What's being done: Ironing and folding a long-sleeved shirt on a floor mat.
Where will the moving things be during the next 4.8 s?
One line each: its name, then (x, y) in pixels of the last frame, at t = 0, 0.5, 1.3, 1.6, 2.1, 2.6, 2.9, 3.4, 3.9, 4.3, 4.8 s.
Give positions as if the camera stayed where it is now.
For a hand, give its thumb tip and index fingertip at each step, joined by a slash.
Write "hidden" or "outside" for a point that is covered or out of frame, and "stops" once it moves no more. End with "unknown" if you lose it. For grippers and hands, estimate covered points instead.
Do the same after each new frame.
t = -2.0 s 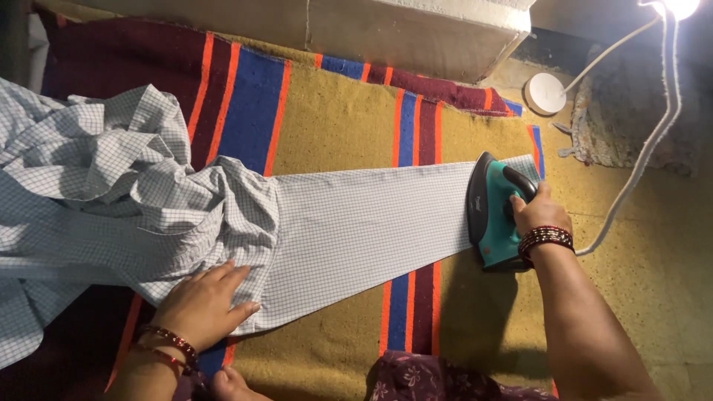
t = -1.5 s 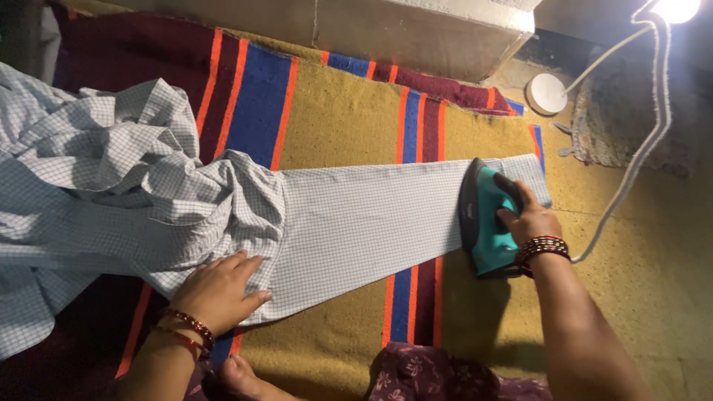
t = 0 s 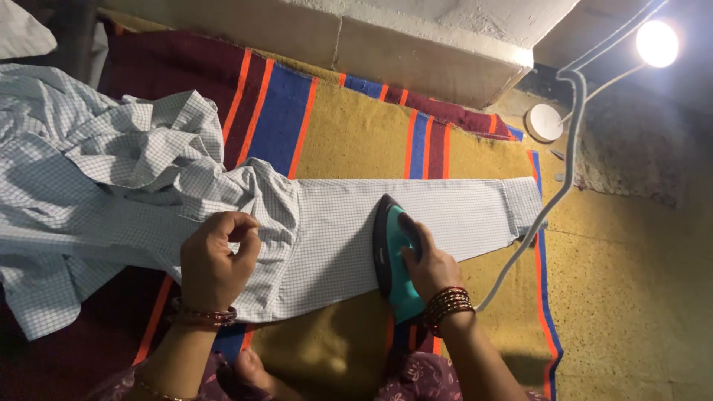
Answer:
teal and black electric iron: (399, 256) (387, 223) (349, 259) (332, 231) (320, 266) (313, 229) (314, 252) (325, 291) (325, 292) (341, 288) (405, 270)
left hand: (253, 228)/(251, 223) (252, 227)/(255, 224) (253, 225)/(244, 223) (251, 228)/(245, 223) (243, 230)/(245, 228) (245, 226)/(250, 223) (239, 222)/(248, 224) (230, 215)/(245, 218) (229, 216)/(245, 218) (237, 218)/(251, 221) (296, 294)/(294, 292)
right hand: (405, 249)/(419, 221) (396, 207)/(405, 186) (353, 245)/(364, 219) (336, 219)/(343, 194) (323, 259)/(331, 229) (313, 212)/(323, 188) (318, 243)/(323, 213) (344, 307)/(328, 273) (343, 302)/(322, 285) (337, 309)/(336, 284) (409, 295)/(407, 268)

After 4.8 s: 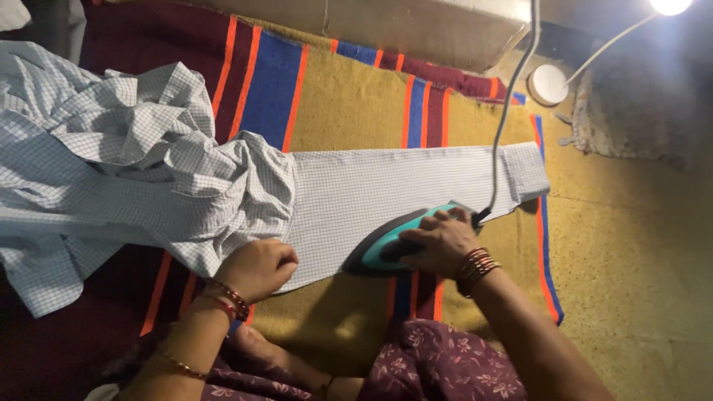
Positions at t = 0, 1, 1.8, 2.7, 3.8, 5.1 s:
teal and black electric iron: (403, 241) (447, 201) (397, 94) (397, 94) (397, 94) (325, 228)
white checked long-sleeved shirt: (206, 189) (206, 197) (224, 190) (203, 173) (233, 225) (187, 196)
left hand: (295, 266)/(292, 264) (285, 288)/(285, 289) (285, 282)/(282, 283) (169, 178)/(160, 177) (251, 154)/(239, 150) (165, 223)/(153, 199)
right hand: (407, 264)/(405, 238) (479, 195)/(476, 181) (362, 208)/(357, 188) (493, 209)/(491, 198) (516, 264)/(522, 262) (346, 219)/(335, 189)

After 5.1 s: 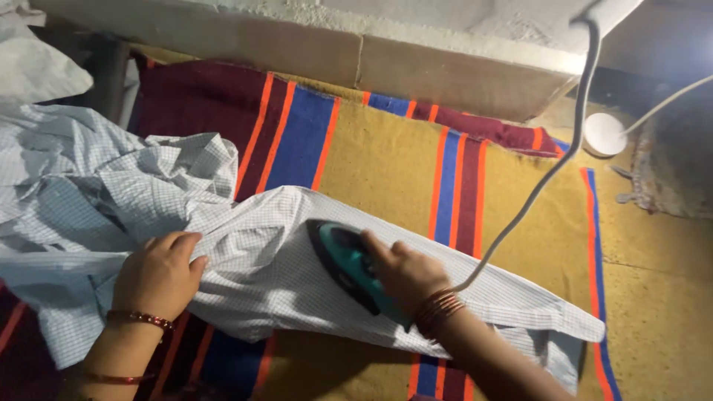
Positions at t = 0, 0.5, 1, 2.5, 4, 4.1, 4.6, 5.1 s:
teal and black electric iron: (359, 267) (325, 226) (348, 230) (338, 243) (292, 273) (307, 290) (356, 291) (415, 314)
white checked long-sleeved shirt: (228, 239) (226, 234) (209, 237) (209, 237) (175, 232) (173, 237) (181, 238) (200, 236)
left hand: (207, 260)/(198, 237) (185, 212)/(184, 189) (220, 238)/(213, 208) (248, 279)/(241, 260) (239, 283)/(235, 286) (243, 282)/(236, 287) (249, 288)/(241, 291) (249, 288)/(243, 290)
right hand: (381, 263)/(370, 231) (334, 229)/(326, 198) (363, 226)/(347, 197) (342, 238)/(346, 208) (289, 272)/(310, 238) (306, 288)/(328, 252) (361, 287)/(384, 255) (427, 313)/(453, 286)

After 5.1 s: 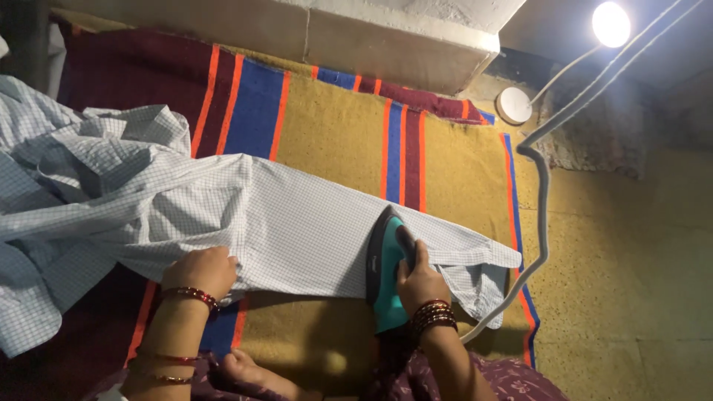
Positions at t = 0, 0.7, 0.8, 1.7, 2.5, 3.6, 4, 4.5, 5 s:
teal and black electric iron: (390, 267) (401, 268) (381, 258) (294, 185) (440, 225) (479, 160) stops
white checked long-sleeved shirt: (184, 206) (171, 209) (167, 211) (189, 194) (192, 207) (142, 209) (142, 206) (149, 214) (190, 246)
left hand: (233, 258)/(224, 263) (235, 257)/(225, 264) (234, 258)/(225, 265) (231, 259)/(228, 264) (229, 268)/(221, 275) (197, 273)/(181, 252) (177, 241)/(155, 221) (88, 243)/(90, 227) (95, 359)/(116, 306)
right hand: (401, 265)/(421, 240) (409, 262)/(424, 239) (389, 254)/(404, 228) (299, 180)/(307, 156) (451, 216)/(464, 192) (407, 174)/(414, 140) (393, 248)/(411, 227) (433, 259)/(440, 255) (532, 248)/(531, 252)

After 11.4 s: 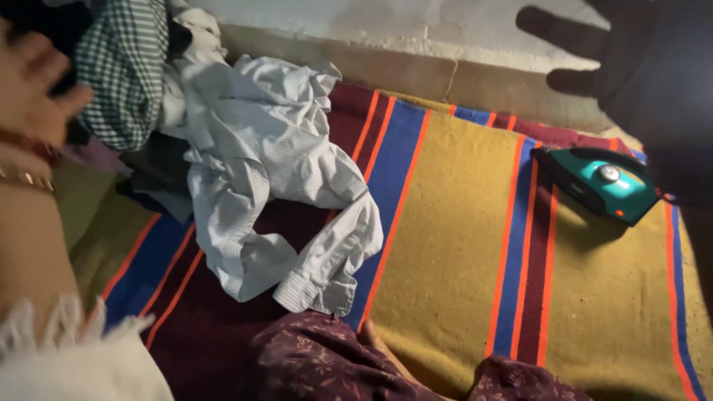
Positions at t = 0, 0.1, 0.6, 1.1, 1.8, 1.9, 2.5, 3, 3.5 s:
white checked long-sleeved shirt: (273, 167) (273, 167) (274, 178) (293, 177) (315, 179) (318, 174) (292, 166) (319, 169) (324, 191)
left hand: (78, 66)/(58, 22) (160, 138)/(146, 105) (301, 302)/(291, 280) (494, 347)/(494, 328) (340, 206)/(341, 205) (314, 200)/(314, 195) (310, 188)/(310, 187) (285, 188)/(287, 186) (292, 224)/(286, 224)
right hand: outside (621, 39)/(546, 32) (465, 316)/(445, 319) (476, 315)/(482, 292) (560, 339)/(566, 331) (542, 335)/(546, 326) (511, 318)/(515, 291) (601, 346)/(593, 334) (506, 341)/(507, 334)

